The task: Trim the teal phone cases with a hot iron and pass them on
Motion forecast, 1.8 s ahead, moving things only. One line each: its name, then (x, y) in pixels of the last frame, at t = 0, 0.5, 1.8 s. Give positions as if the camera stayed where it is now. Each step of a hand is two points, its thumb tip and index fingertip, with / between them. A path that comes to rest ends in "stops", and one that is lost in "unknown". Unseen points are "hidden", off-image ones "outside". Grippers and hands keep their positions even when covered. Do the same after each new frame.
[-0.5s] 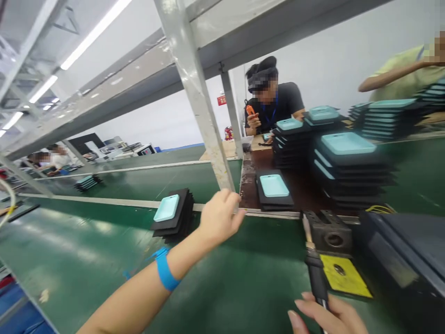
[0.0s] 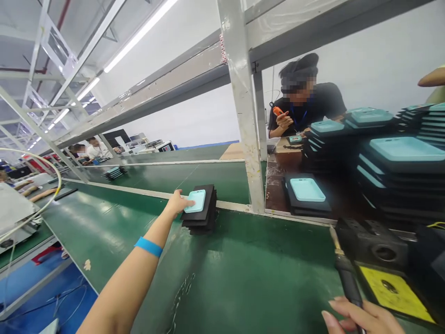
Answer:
teal phone case on black pad: (195, 200) (260, 258) (311, 294)
black soldering iron: hidden (376, 300) (388, 318)
left hand: (194, 202)/(184, 193) (254, 252)/(252, 220) (291, 255)/(298, 256)

